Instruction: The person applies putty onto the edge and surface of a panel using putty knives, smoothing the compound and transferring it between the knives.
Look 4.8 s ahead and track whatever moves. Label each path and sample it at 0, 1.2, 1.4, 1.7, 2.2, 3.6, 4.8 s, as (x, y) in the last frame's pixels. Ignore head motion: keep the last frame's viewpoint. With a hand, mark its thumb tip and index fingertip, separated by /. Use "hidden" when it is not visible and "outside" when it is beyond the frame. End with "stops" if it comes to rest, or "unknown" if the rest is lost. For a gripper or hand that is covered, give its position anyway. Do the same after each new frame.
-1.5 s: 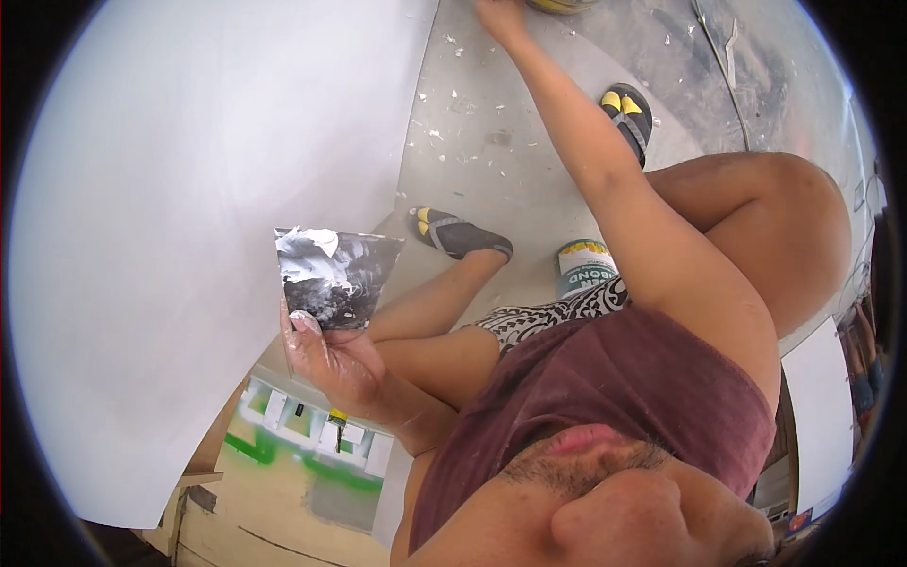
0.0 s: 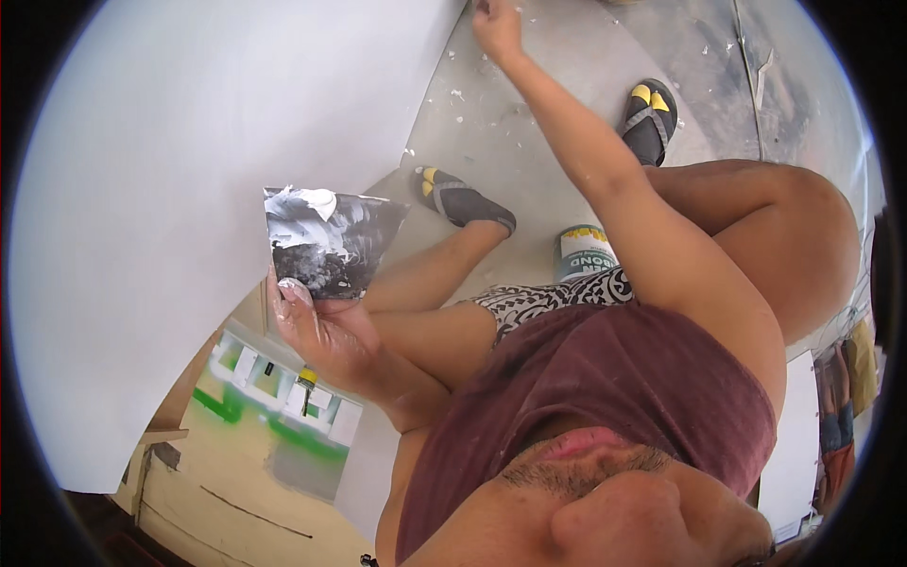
wide metal putty blade: (330, 242) (326, 251) (327, 252) (327, 253) (325, 254) (322, 250) (340, 270)
dark metal putty blade: hidden hidden (434, 56) (453, 92) (465, 77) hidden hidden
right hand: (480, 7)/outside (492, 1)/outside (452, 75)/(441, 51) (461, 114)/(455, 96) (455, 80)/(461, 63) (510, 5)/outside (329, 258)/(295, 232)

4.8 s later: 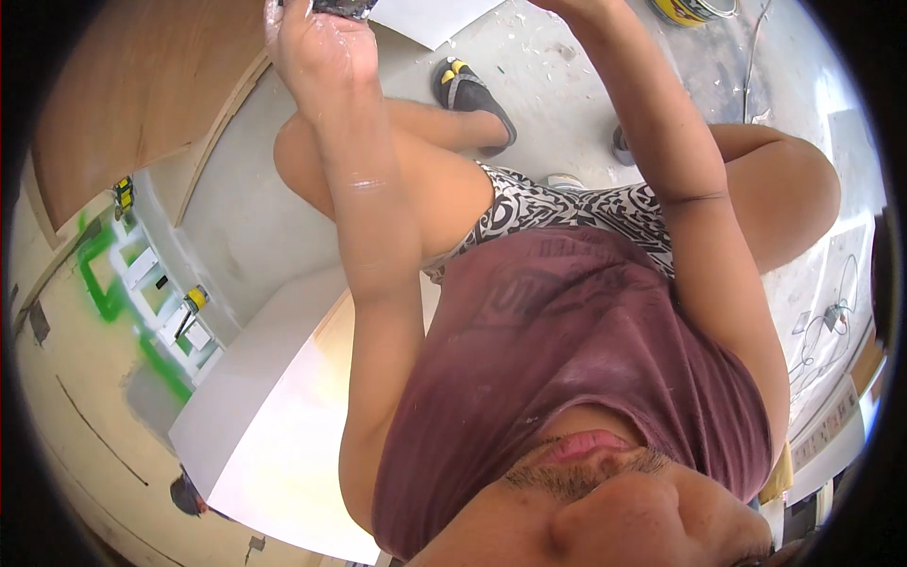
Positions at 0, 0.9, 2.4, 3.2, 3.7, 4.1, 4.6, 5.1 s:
wide metal putty blade: (340, 7) (382, 22) (205, 37) (204, 36) (209, 26) (208, 31) (200, 44) (200, 45)
dark metal putty blade: hidden outside (487, 31) (490, 16) (393, 32) (473, 36) (377, 15) (504, 13)
left hand: outside (340, 15)/outside (155, 62)/(158, 48) (146, 74)/(155, 55) (151, 63)/(161, 44) (149, 65)/(160, 49) (144, 86)/(153, 66) (149, 87)/(152, 65)
right hand: outside outside (487, 30)/(493, 25) (487, 9)/outside (411, 52)/(405, 29) (476, 33)/(483, 25) (372, 28)/(385, 6) (502, 10)/(509, 3)

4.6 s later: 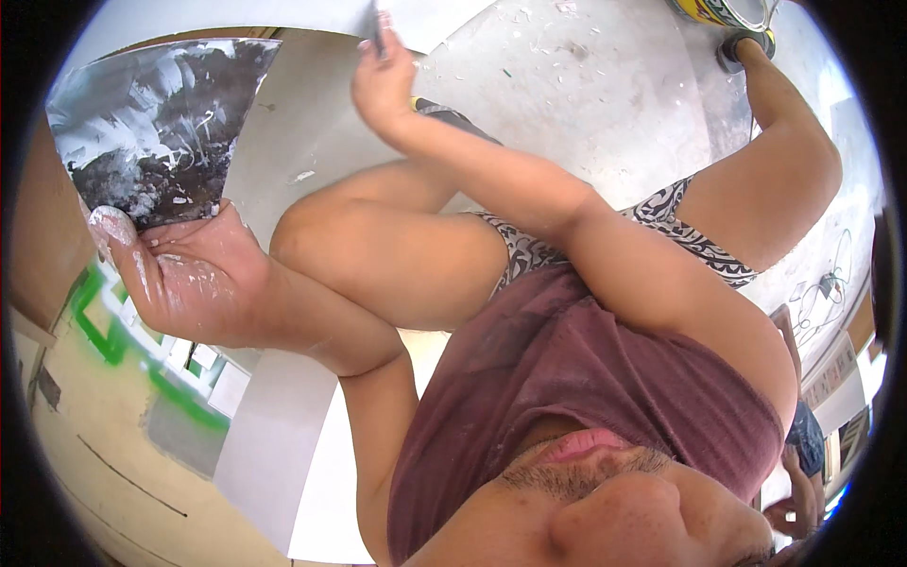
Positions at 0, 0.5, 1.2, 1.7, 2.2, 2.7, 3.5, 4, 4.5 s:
wide metal putty blade: (159, 130) (160, 133) (157, 113) (244, 41) (332, 31) (206, 77) (202, 85) (208, 97) (213, 90)
dark metal putty blade: (377, 28) (513, 12) (311, 27) outside outside (508, 12) outside outside (514, 6)
left hand: (101, 224)/(102, 180) (107, 223)/(101, 177) (104, 199)/(98, 152) (162, 101)/(172, 63) (269, 48)/(265, 20) (138, 141)/(143, 101) (119, 161)/(131, 110) (126, 165)/(136, 126) (183, 138)/(200, 75)
right hand: (372, 46)/(384, 16) (510, 8)/outside (345, 39)/(341, 5) outside outside (515, 7)/outside (387, 9)/outside outside outside

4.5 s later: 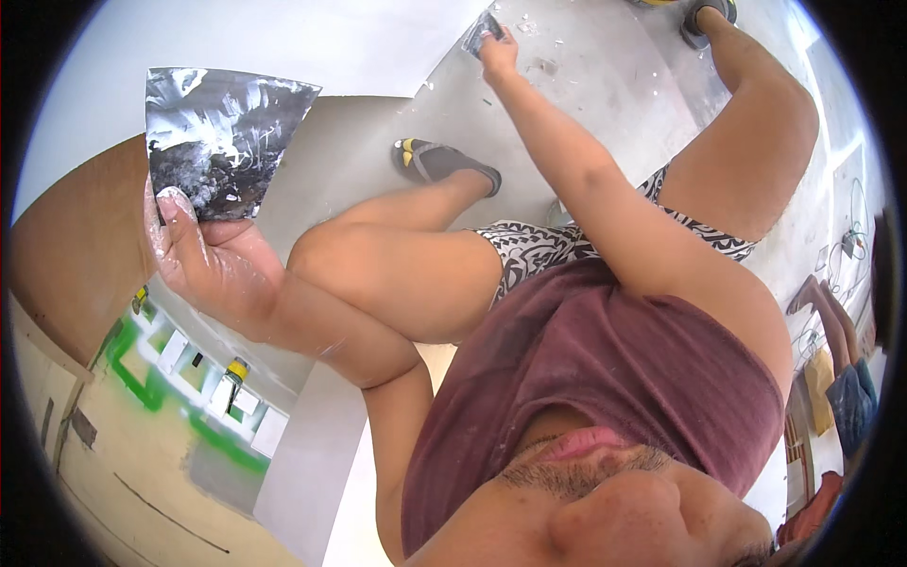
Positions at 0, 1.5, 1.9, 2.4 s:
wide metal putty blade: (224, 142) (234, 136) (309, 132) (228, 174)
dark metal putty blade: (482, 35) (364, 41) outside (302, 32)
left hand: (208, 171)/(215, 133) (206, 163)/(201, 136) (283, 143)/(283, 123) (193, 222)/(190, 191)
right hand: (478, 28)/(483, 16) (363, 36)/(353, 12) outside (337, 45)/(310, 20)

